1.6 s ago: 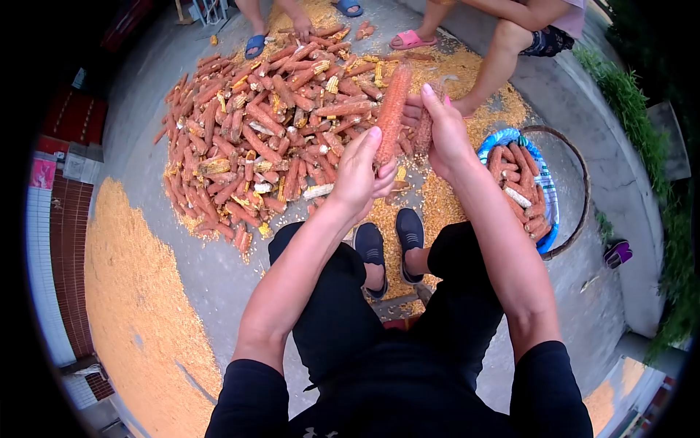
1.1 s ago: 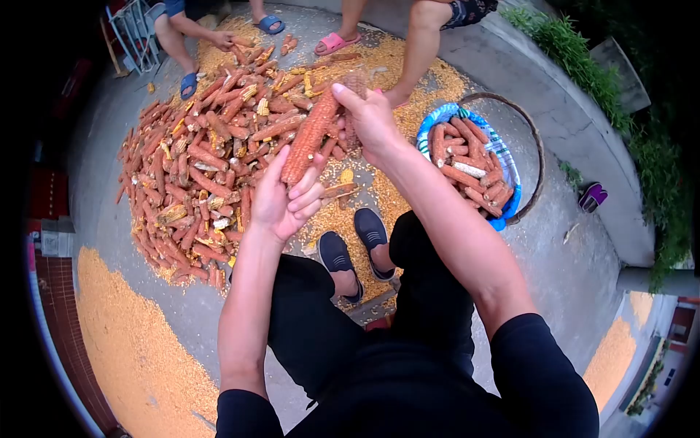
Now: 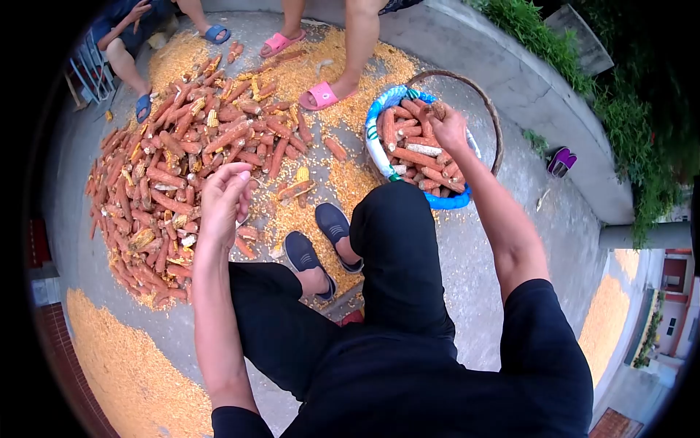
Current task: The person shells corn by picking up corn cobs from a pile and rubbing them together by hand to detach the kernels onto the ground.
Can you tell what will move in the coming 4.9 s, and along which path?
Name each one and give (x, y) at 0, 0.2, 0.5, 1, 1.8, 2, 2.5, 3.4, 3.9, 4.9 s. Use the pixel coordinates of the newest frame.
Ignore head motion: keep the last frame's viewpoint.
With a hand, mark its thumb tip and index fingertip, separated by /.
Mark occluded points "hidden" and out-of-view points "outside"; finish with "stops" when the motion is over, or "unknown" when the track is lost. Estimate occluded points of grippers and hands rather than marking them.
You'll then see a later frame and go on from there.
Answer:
dark brown bare corn cob: (436, 112) (419, 109) (371, 106) (284, 147) hidden hidden hidden hidden hidden (307, 163)
left hand: (246, 171)/(251, 168) (249, 176)/(251, 173) (258, 192)/(254, 187) (256, 236)/(251, 207) (249, 254)/(242, 241) (253, 244)/(246, 232) (250, 247)/(246, 240) (253, 256)/(246, 245) (241, 265)/(234, 255) (245, 272)/(240, 266)
right hand: (429, 114)/(431, 109) (409, 113)/(412, 104) (358, 117)/(363, 96) (280, 158)/(286, 144) (258, 189)/(257, 170) (262, 188)/(261, 168) (292, 166)/(290, 164) (274, 175)/(273, 172) (285, 171)/(286, 166) (317, 164)/(318, 163)

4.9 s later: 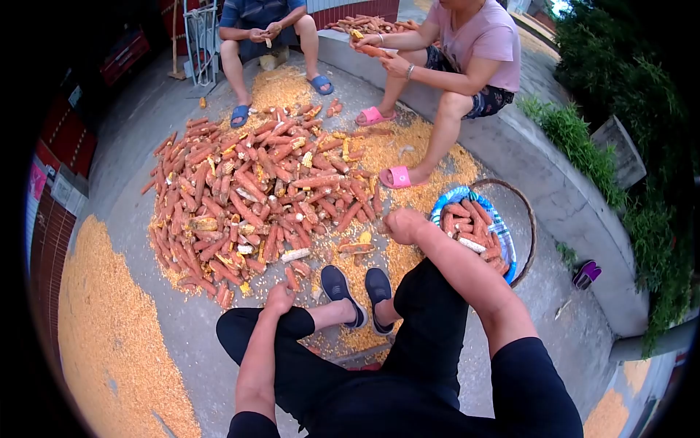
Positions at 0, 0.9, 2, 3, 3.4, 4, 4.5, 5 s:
dark brown bare corn cob: (388, 227) (387, 226) (386, 227) (387, 227) (388, 227) (390, 229) (374, 228) (373, 222)
pair of red corn cobs: hidden hidden hidden hidden hidden (233, 204) (233, 204) (243, 180)
left hand: (294, 295)/(290, 289) (296, 296)/(292, 290) (295, 297)/(291, 290) (295, 297)/(292, 290) (297, 297)/(292, 291) (295, 291)/(294, 285) (280, 245)/(271, 246) (261, 190)/(242, 200)
right hand: (396, 229)/(396, 229) (396, 233)/(395, 231) (395, 232)/(395, 230) (396, 232)/(394, 230) (396, 233)/(395, 232) (390, 236)/(393, 227) (375, 231)/(367, 221) (378, 223)/(364, 211)

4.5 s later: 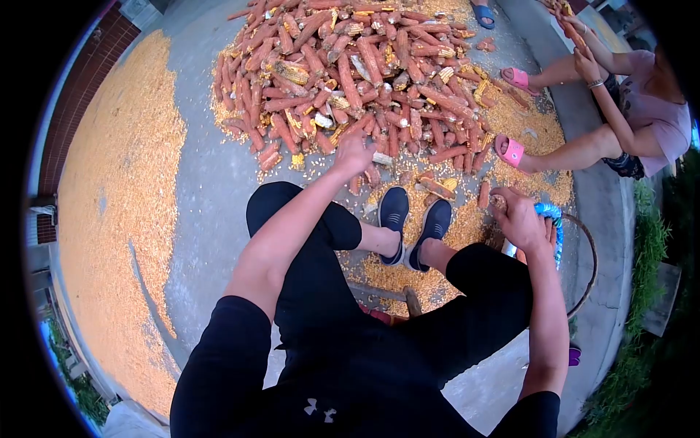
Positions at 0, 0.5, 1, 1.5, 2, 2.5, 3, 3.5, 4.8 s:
dark brown bare corn cob: (498, 205) (504, 199) (493, 191) (502, 167) (505, 161) (586, 250) (573, 288) (543, 302) (512, 206)
pair of red corn cobs: (358, 72) (378, 51) (363, 82) (485, 187) (498, 207) (574, 255) (563, 287) hidden hidden
left hand: (375, 144)/(363, 138) (383, 72)/(352, 70) (365, 92)/(366, 87) (413, 142)/(448, 147) (453, 183)/(457, 191) (407, 149)/(412, 151) (410, 149)/(414, 151) (396, 155)/(394, 155) (383, 149)/(384, 158)
right hand: (497, 208)/(496, 193) (507, 205)/(501, 181) (492, 198)/(490, 178) (488, 147)/(480, 141) (479, 144)/(478, 144) (573, 239)/(579, 235) (564, 278)/(565, 278) (538, 296)/(539, 295) (505, 200)/(504, 179)

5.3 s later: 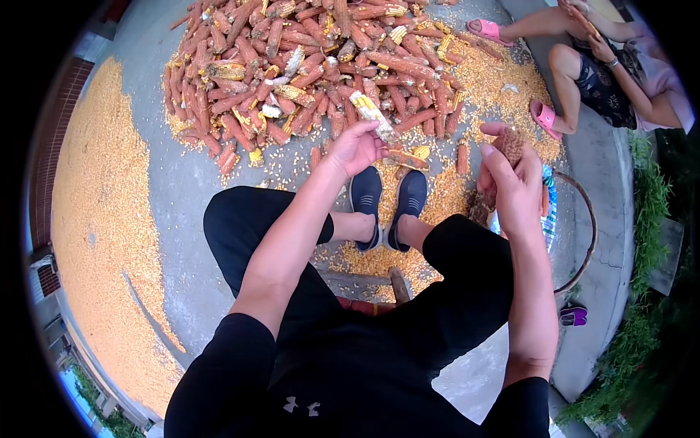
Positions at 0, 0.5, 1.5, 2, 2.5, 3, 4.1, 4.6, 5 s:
dark brown bare corn cob: (507, 151) (445, 137) (439, 145) (433, 115) (446, 111) (436, 108) (442, 109) (461, 115) (482, 116)
white corn cob: (371, 114) (419, 131) (416, 156) (408, 125) (414, 144) (409, 137) (412, 134) (405, 137) (435, 153)
left hand: (375, 122)/(386, 120) (414, 153)/(431, 156) (415, 178)/(429, 138) (412, 154)/(415, 119) (420, 189)/(423, 178) (418, 174)/(423, 153) (411, 177)/(417, 173) (395, 165)/(409, 172) (404, 147)/(437, 180)
right hand: (483, 148)/(482, 137) (417, 147)/(421, 144) (438, 104)/(444, 124) (420, 121)/(421, 110) (419, 109)/(433, 110) (408, 108)/(429, 128) (421, 119)/(434, 116) (442, 111)/(432, 102) (450, 122)/(452, 121)

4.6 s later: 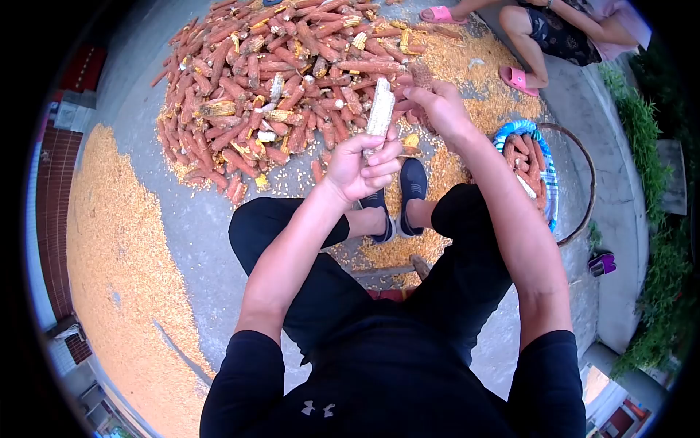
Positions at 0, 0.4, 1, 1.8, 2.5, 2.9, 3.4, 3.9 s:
dark brown bare corn cob: (422, 85) (438, 80) (572, 186) (527, 127) (468, 105) (448, 103) (460, 87) (433, 78)
white corn cob: (380, 112) (409, 120) (556, 194) hidden hidden (546, 188) stops
short red corn cob: (317, 171) (317, 171) (317, 171) (317, 171) (328, 159) (403, 92) (465, 105) (418, 79)
left hand: (377, 136)/(390, 138) (381, 121)/(417, 142) (331, 139)/(334, 142) (289, 148)/(278, 156) (326, 161)/(324, 164) (370, 99)/(376, 103) (408, 86)/(419, 92) (381, 80)/(396, 85)
right hand: (405, 85)/(396, 83) (413, 92)/(416, 92) (565, 189)/(571, 185) (510, 128)/(511, 113) (448, 110)/(448, 97) (428, 106)/(427, 105) (430, 79)/(428, 88) (407, 77)/(410, 82)

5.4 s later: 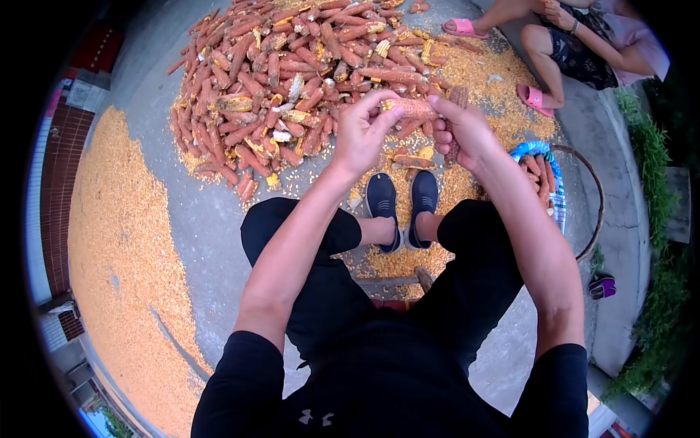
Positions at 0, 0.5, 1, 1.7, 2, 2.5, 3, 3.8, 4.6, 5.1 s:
short red corn cob: (409, 108) (412, 108) (422, 117) (414, 115) (418, 112) (413, 120) (425, 122) (411, 117) (415, 112) (424, 118)
left hand: (402, 111)/(400, 103) (374, 96)/(391, 97) (413, 130)/(418, 107) (384, 107)/(399, 110) (385, 98)/(396, 102) (388, 106)/(398, 109) (404, 118)/(413, 115) (414, 127)/(409, 107) (412, 124)/(420, 115) (415, 126)/(426, 125)
right hand: (431, 98)/(432, 112) (434, 97)/(434, 109) (434, 101)/(430, 111) (433, 96)/(436, 114) (439, 91)/(441, 111) (433, 94)/(442, 114) (438, 94)/(448, 115) (433, 95)/(429, 105) (437, 107)/(432, 97) (436, 102)/(434, 98)

